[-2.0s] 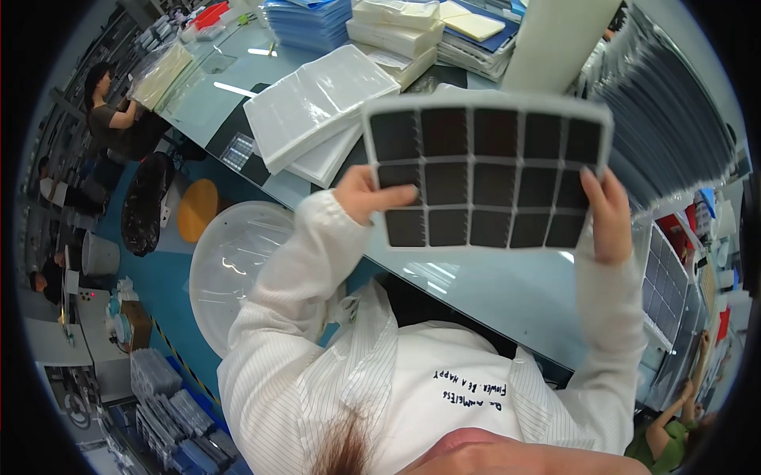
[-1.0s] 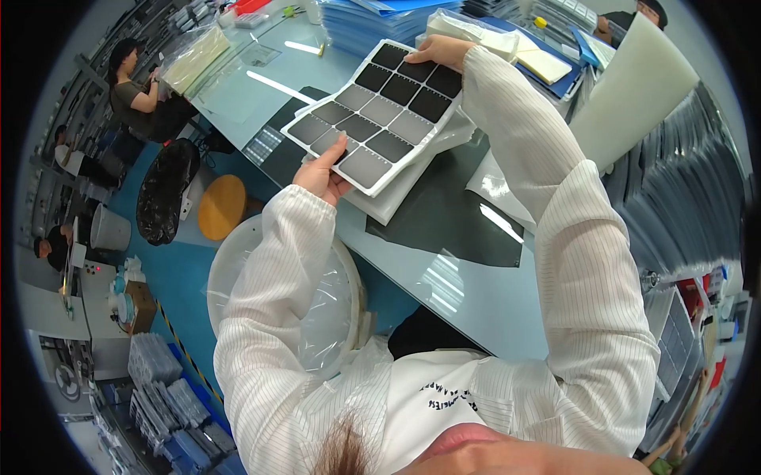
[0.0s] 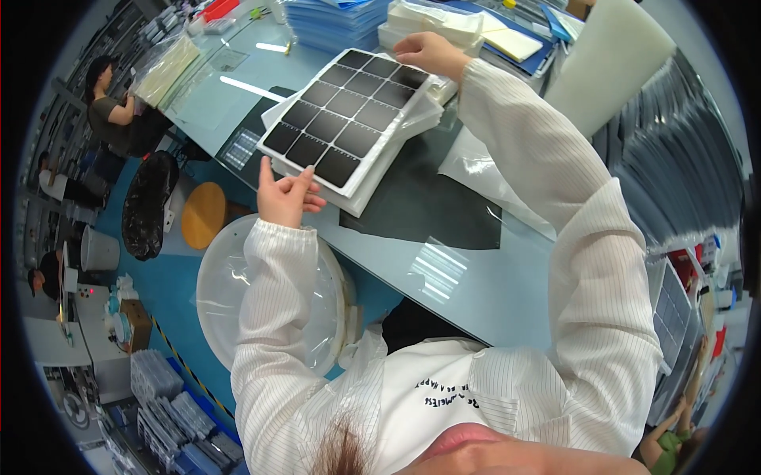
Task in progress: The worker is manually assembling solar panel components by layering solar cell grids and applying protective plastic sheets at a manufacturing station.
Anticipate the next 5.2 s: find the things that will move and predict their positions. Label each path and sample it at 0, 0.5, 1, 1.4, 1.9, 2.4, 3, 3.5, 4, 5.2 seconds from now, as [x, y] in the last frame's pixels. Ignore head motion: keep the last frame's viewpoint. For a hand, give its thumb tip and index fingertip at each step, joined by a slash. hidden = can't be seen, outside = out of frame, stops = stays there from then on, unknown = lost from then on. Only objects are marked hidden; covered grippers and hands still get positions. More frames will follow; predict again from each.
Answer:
left hand: [312, 171]/[272, 162] [529, 235]/[530, 232] [628, 351]/[649, 340] [623, 346]/[645, 334] [628, 357]/[646, 337] [625, 361]/[640, 344] [626, 362]/[637, 345] [631, 369]/[635, 355] [631, 371]/[633, 361] [623, 367]/[631, 358]
right hand: [400, 62]/[398, 53] [653, 265]/[655, 251] [665, 290]/[666, 285] [659, 294]/[655, 293] [667, 306]/[655, 306] [674, 308]/[658, 306] [675, 309]/[658, 309] [676, 309]/[658, 307] [674, 310]/[658, 308] [679, 314]/[661, 311]

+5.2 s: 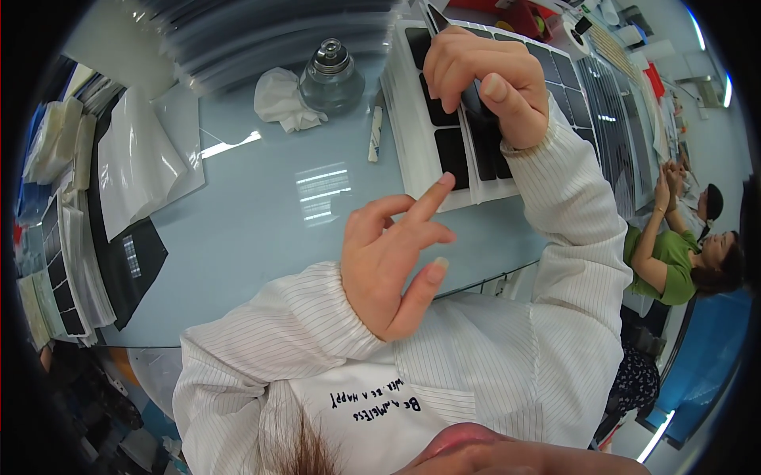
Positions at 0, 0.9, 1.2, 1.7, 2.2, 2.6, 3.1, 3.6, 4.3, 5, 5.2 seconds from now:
left hand: [435, 266]/[445, 239] [455, 267]/[467, 234] [463, 266]/[474, 233] [456, 272]/[469, 238] [428, 261]/[437, 228] [441, 269]/[450, 236] [432, 256]/[443, 221] [447, 262]/[460, 231] [452, 264]/[457, 228] [456, 281]/[463, 239] [451, 282]/[456, 239]
right hand: [488, 89]/[460, 105] [520, 70]/[462, 100] [514, 79]/[467, 101] [517, 79]/[464, 106] [520, 87]/[468, 104] [439, 158]/[450, 128] [476, 165]/[459, 118] [469, 168]/[458, 119] [452, 131]/[452, 111] [459, 178]/[443, 112] [441, 162]/[447, 105]

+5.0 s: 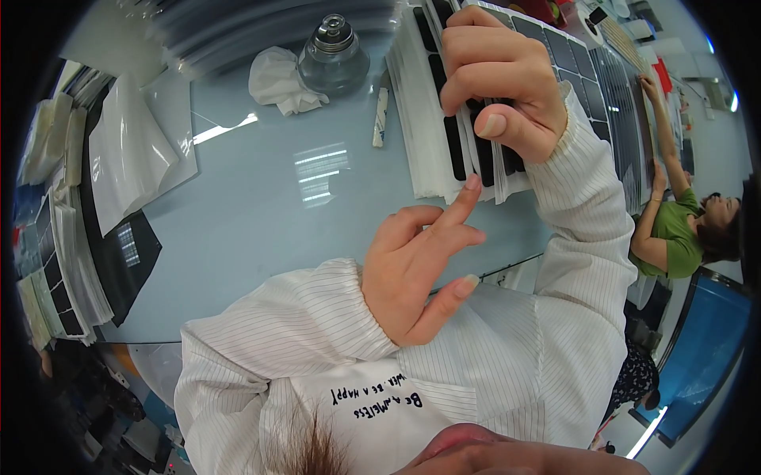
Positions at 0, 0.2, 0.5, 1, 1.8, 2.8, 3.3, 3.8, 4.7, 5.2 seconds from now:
bunch of solar cell sheets: [542, 95] [540, 95] [547, 100] [548, 95] [519, 91] [252, 194] [196, 210] [206, 201] [57, 252] [61, 255]
left hand: [465, 279]/[473, 234] [459, 280]/[467, 234] [450, 258]/[453, 222] [453, 245]/[470, 213] [493, 53]/[462, 69] [111, 262]/[126, 189] [148, 279]/[133, 258] [149, 280]/[139, 259] [66, 317]/[71, 306] [64, 320]/[77, 308]
right hand: [473, 171]/[457, 98] [453, 152]/[461, 90] [459, 151]/[479, 95] [481, 128]/[477, 106] [657, 132]/[593, 131] [441, 199]/[415, 152] [300, 202]/[290, 160] [307, 178]/[309, 118] [34, 210]/[39, 198] [41, 208]/[47, 197]

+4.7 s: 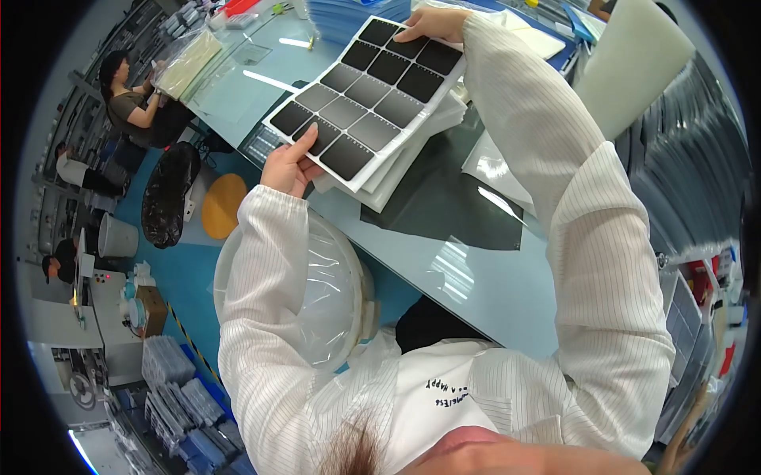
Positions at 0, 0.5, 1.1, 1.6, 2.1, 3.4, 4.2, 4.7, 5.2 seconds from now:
left hand: [309, 130]/[316, 134] [309, 130]/[321, 145] [313, 147]/[310, 174] [333, 150]/[339, 185] [595, 291]/[578, 294] [644, 352]/[662, 340] [641, 358]/[657, 339] [642, 365]/[657, 348] [634, 361]/[650, 345]
right hand: [388, 40]/[392, 43] [384, 49]/[389, 53] [383, 52]/[392, 49] [527, 151]/[524, 128] [670, 356]/[679, 350] [686, 299]/[672, 304] stops

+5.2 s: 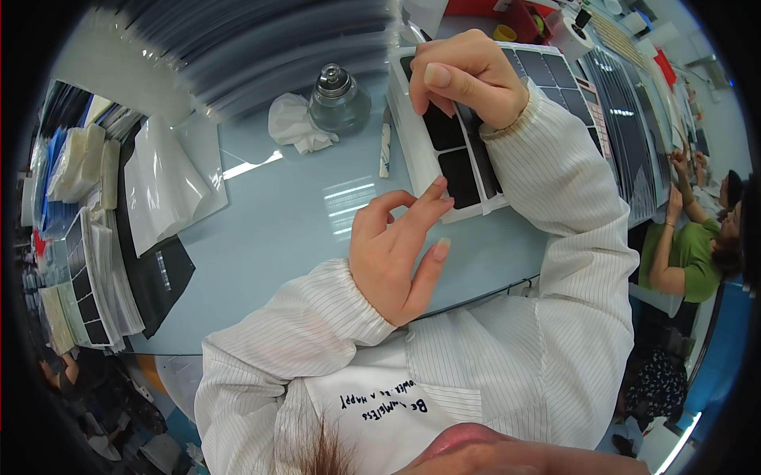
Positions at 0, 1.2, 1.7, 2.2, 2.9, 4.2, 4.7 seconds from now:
left hand: [434, 246]/[443, 204] [440, 250]/[448, 213] [466, 261]/[482, 212] [439, 260]/[448, 220] [446, 261]/[457, 217] [435, 258]/[445, 219] [456, 261]/[468, 223]
right hand: [429, 75]/[425, 110] [475, 61]/[434, 96] [442, 24]/[430, 93] [510, 76]/[457, 108] [419, 114]/[427, 117] [410, 134]/[455, 104] [405, 128]/[453, 113]

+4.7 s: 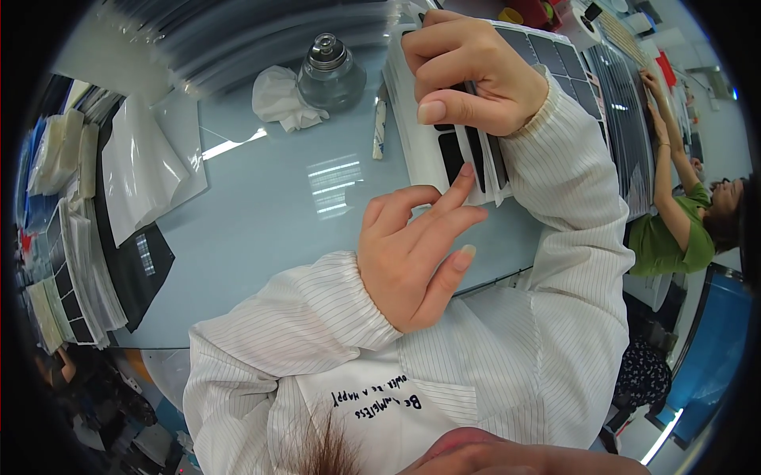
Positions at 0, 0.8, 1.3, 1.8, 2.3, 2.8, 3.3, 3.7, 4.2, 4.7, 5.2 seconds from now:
bunch of solar cell sheets: [530, 101] [535, 101] [522, 99] [535, 100] [532, 96] [518, 87] [549, 81] [252, 192] [206, 223] [225, 231] [140, 242]
left hand: [458, 253]/[473, 213] [462, 256]/[475, 219] [448, 255]/[457, 220] [466, 262]/[478, 230] [418, 28]/[457, 86] [482, 78]/[465, 66] [532, 31]/[500, 11] [144, 265]/[133, 187] [166, 274]/[147, 248] [168, 280]/[161, 258] [126, 314]/[122, 293]
right hand: [418, 106]/[468, 93] [420, 121]/[456, 85] [414, 115]/[462, 88] [422, 123]/[458, 86] [456, 78]/[463, 92] [601, 192]/[522, 182] [608, 157]/[589, 122] [411, 202]/[400, 143] [313, 219]/[302, 183] [329, 208]/[330, 156] [202, 151]/[186, 97]

